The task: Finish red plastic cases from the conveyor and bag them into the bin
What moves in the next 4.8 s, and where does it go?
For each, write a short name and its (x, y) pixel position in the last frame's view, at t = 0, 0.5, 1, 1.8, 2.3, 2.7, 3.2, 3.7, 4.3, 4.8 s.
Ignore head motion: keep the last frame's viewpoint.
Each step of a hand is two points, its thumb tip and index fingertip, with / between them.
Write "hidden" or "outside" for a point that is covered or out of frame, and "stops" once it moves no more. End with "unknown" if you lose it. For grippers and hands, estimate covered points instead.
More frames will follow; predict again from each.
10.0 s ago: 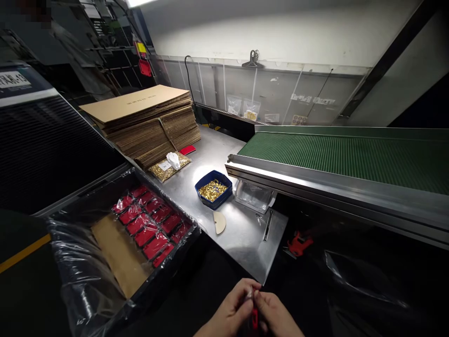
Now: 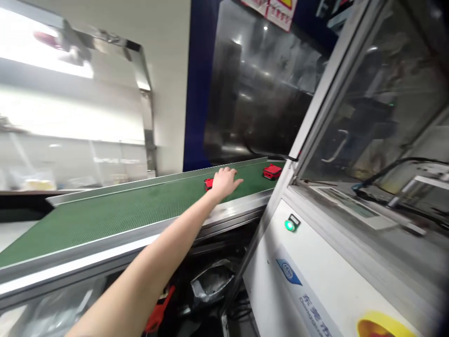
red plastic case: (211, 183) (193, 234) outside outside outside outside outside outside outside hidden
left hand: (243, 179)/(239, 179) (181, 218)/(204, 223) unknown

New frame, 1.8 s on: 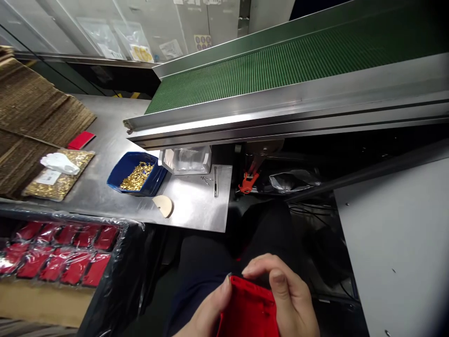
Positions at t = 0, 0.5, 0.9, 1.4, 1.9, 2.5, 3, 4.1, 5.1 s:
red plastic case: (248, 311) (261, 314) (262, 319) (261, 322) (256, 319) (224, 299) (182, 318) (214, 334) outside
small metal clippers: (207, 180) (207, 180) (207, 180) (207, 180) (207, 180) (207, 180) (207, 180) (211, 299) (209, 296)
left hand: (234, 273)/(269, 289) (246, 272)/(279, 284) (252, 280)/(280, 295) (253, 280)/(279, 292) (244, 276)/(272, 309) (203, 263)/(230, 256) (156, 284)/(181, 279) (187, 294)/(215, 280) (195, 285)/(223, 279)
right hand: (276, 270)/(254, 284) (291, 267)/(274, 286) (291, 269)/(272, 283) (288, 271)/(269, 285) (289, 272)/(276, 287) (253, 235)/(248, 244) (200, 192)/(202, 188) (213, 312)/(205, 305) (218, 304)/(197, 295)

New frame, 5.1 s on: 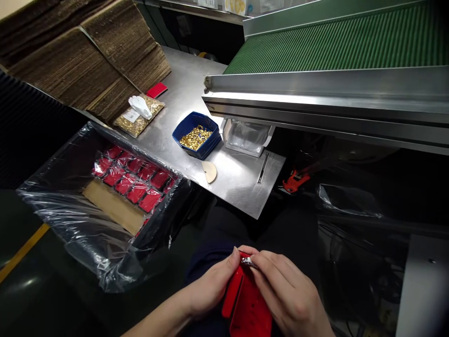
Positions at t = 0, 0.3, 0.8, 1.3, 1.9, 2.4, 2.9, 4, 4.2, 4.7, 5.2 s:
red plastic case: (247, 300) (250, 296) (231, 264) (225, 226) (199, 266) (195, 259) (260, 272) (233, 282) (231, 279) (231, 274) (234, 274)
small metal clippers: (248, 261) (272, 245) (239, 185) (236, 171) stops
half-round wooden tool: (210, 171) (210, 171) (210, 171) (210, 171) (210, 171) (241, 217) (282, 266) (253, 297) (257, 301) (253, 281) (254, 282)
left hand: (241, 248)/(262, 254) (240, 245)/(263, 258) (226, 271)/(238, 232) (214, 210)/(218, 205) (187, 238)/(211, 233) (176, 252)/(200, 227) (254, 309)/(256, 257) (233, 237)/(248, 251) (232, 235)/(247, 249) stops
right hand: (260, 274)/(248, 258) (277, 249)/(273, 241) (237, 190)/(240, 184) (234, 232)/(224, 228) (212, 182)/(214, 179) (228, 212)/(227, 209) (289, 264)/(273, 253) (258, 303)/(259, 307) (259, 302)/(260, 309) (253, 297)/(250, 296) (253, 295)/(250, 294)

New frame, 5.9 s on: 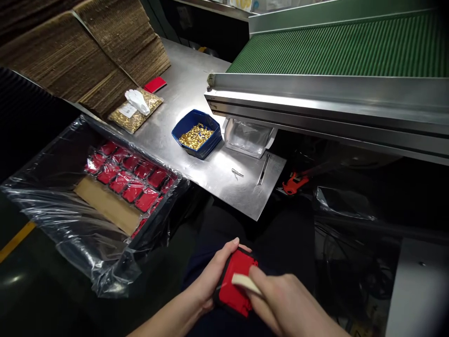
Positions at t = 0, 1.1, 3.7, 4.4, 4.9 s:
red plastic case: (236, 282) (228, 264) (230, 206) (241, 193) (241, 193)
half-round wooden tool: (247, 284) (246, 242) (206, 174) stops
clear plastic bag: hidden hidden hidden (241, 140) (249, 161)
left hand: (237, 239)/(248, 254) (220, 227)/(237, 252) (227, 194)/(231, 197) (246, 147)/(244, 142) (250, 159)/(252, 164)
right hand: (254, 296)/(253, 299) (248, 248)/(248, 251) (298, 201)/(280, 183) (295, 186)/(290, 172) (312, 206)/(315, 203)

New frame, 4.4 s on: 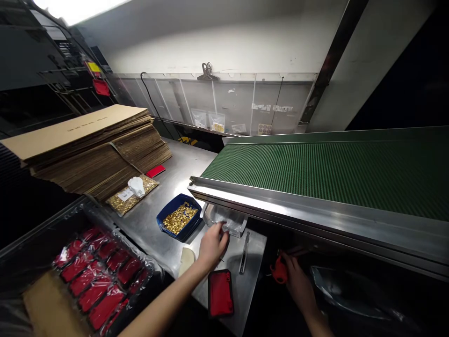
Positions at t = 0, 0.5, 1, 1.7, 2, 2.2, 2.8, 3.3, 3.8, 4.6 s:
red plastic case: (220, 292) (220, 292) (220, 292) (220, 292) (220, 292) (220, 292) (220, 292) (220, 292) (220, 292) outside
clear plastic bag: (223, 225) (223, 259) (224, 328) outside outside outside outside outside outside outside
left hand: (227, 233)/(226, 227) (223, 257)/(227, 260) (210, 307)/(210, 319) (230, 332)/outside outside outside outside outside outside outside
right hand: (291, 274)/(281, 252) (307, 315)/(312, 307) (264, 336)/(244, 323) outside outside outside outside outside (220, 334)/(220, 330) outside

